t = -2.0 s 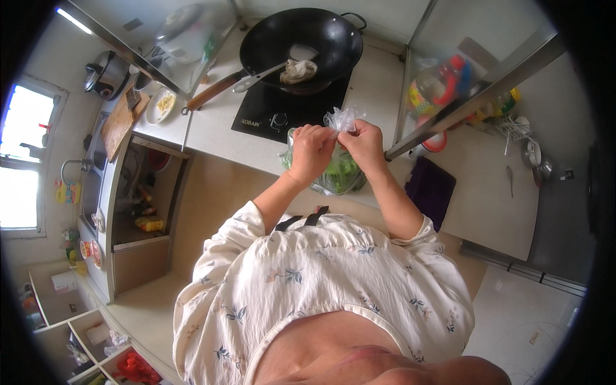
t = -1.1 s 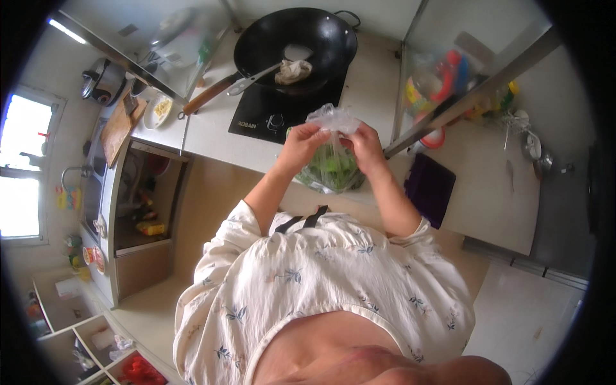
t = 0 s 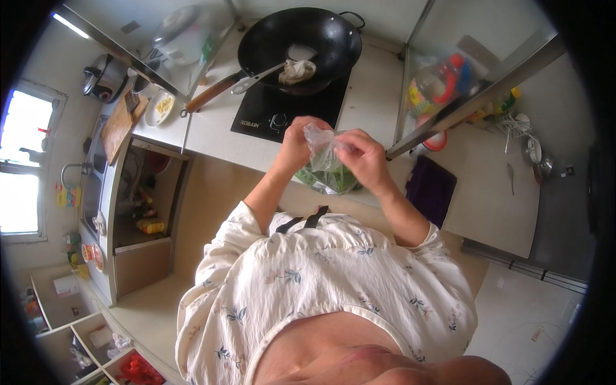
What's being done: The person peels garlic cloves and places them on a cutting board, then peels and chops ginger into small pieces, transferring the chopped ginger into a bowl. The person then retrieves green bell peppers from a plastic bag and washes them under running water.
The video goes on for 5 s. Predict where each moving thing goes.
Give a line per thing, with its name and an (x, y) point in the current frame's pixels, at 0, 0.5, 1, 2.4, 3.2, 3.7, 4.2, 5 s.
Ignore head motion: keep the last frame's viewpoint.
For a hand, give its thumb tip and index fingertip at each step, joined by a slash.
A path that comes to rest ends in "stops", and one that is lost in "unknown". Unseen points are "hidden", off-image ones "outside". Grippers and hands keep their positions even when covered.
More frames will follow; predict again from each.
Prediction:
clear plastic bag of green peppers: (327, 166) (322, 151) (323, 158) (330, 162) (340, 152) (337, 150) (337, 155) (338, 138)
left hand: (326, 141)/(326, 127) (318, 146)/(323, 149) (321, 150)/(322, 143) (323, 138)/(320, 147) (302, 130)/(304, 141) (298, 116)/(294, 128) (327, 138)/(309, 129) (346, 148)/(345, 136)
right hand: (340, 150)/(339, 140) (329, 161)/(329, 151) (334, 147)/(335, 143) (329, 133)/(338, 134) (364, 109)/(370, 112) (374, 128)/(378, 131) (367, 120)/(375, 118) (364, 111)/(369, 111)

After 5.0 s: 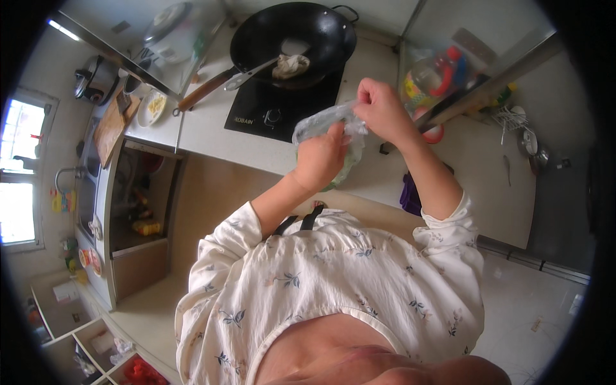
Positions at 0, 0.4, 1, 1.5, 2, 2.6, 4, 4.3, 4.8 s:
clear plastic bag of green peppers: (335, 133) (342, 126) (338, 131) (339, 141) (341, 145) (344, 148) (332, 150) stops
left hand: (343, 143)/(341, 130) (308, 167)/(318, 163) (316, 180)/(321, 172) (311, 148)/(311, 145) (311, 141)/(312, 136) (315, 145)/(318, 138) (310, 107)/(309, 98) (321, 129)/(319, 121) (307, 132)/(306, 127)
right hand: (361, 105)/(366, 105) (383, 76)/(386, 75) (345, 156)/(341, 155) (347, 146)/(332, 138) (353, 142)/(345, 123) (337, 157)/(328, 149) (355, 143)/(342, 121) (353, 148)/(343, 129) (354, 146)/(349, 123)

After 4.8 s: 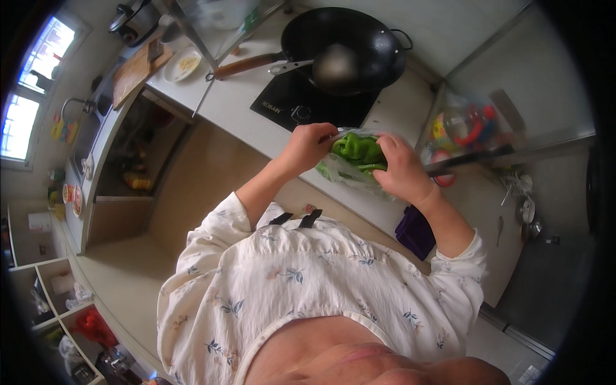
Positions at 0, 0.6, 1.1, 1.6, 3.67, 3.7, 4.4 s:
bunch of green peppers: (360, 151) (373, 153) (452, 118) (362, 130) (325, 154) (325, 153) (277, 159)
left hand: (336, 139)/(336, 135) (326, 133)/(328, 134) (342, 136)/(345, 128) (342, 130)/(347, 116) (324, 161)/(329, 131) (322, 159)/(327, 130) (259, 175)/(291, 143)
right hand: (377, 167)/(380, 145) (387, 165)/(398, 142) (457, 141)/(477, 122) (389, 137)/(381, 112) (363, 133)/(352, 123) (367, 131)/(353, 122) (326, 201)/(377, 134)

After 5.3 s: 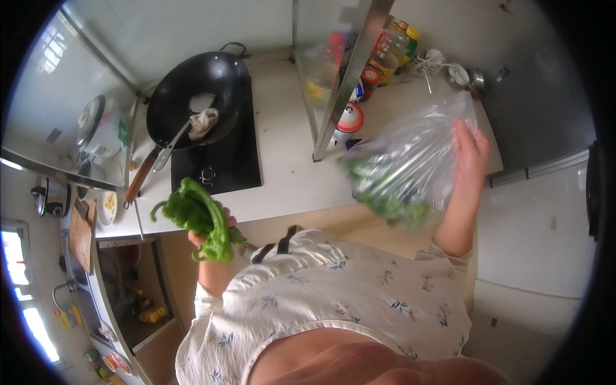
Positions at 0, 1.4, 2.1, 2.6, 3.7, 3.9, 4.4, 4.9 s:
bunch of green peppers: (200, 218) (134, 299) (120, 335) (110, 346) (92, 316) (91, 313) (86, 306) (85, 310)
small curved green pepper: hidden (124, 287) (96, 296) (88, 234) hidden hidden hidden hidden
left hand: (193, 235)/(205, 191) (136, 302)/(129, 287) (119, 341)/(116, 329) (110, 351)/(106, 341) (89, 315)/(90, 314) (88, 311)/(90, 311) (88, 306)/(93, 308) (85, 310)/(84, 307)
right hand: (462, 121)/(455, 121) (136, 292)/(120, 279) (96, 296)/(88, 292) (84, 233)/(80, 224) (81, 291)/(83, 290) (77, 299)/(80, 298) (81, 303)/(79, 303) (82, 306)/(79, 308)

